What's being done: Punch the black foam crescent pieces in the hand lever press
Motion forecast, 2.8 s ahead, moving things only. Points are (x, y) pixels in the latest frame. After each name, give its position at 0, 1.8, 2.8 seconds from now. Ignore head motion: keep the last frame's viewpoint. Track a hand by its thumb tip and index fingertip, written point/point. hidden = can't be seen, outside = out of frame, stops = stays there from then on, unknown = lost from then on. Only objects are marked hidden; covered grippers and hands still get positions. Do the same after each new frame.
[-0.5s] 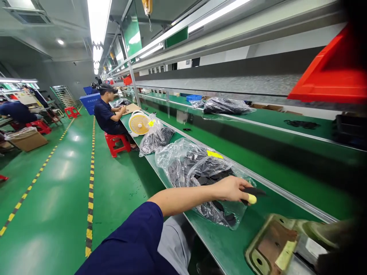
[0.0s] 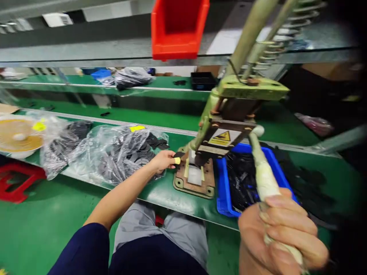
black foam crescent piece: (178, 155) (186, 160) (185, 162)
press lever with white-wrapped handle: (267, 183) (274, 184) (269, 185)
left hand: (183, 161)/(177, 159) (192, 166)/(185, 162) (160, 146)/(162, 143)
right hand: (291, 252)/(275, 238) (275, 234)/(278, 240) (271, 233)/(270, 239)

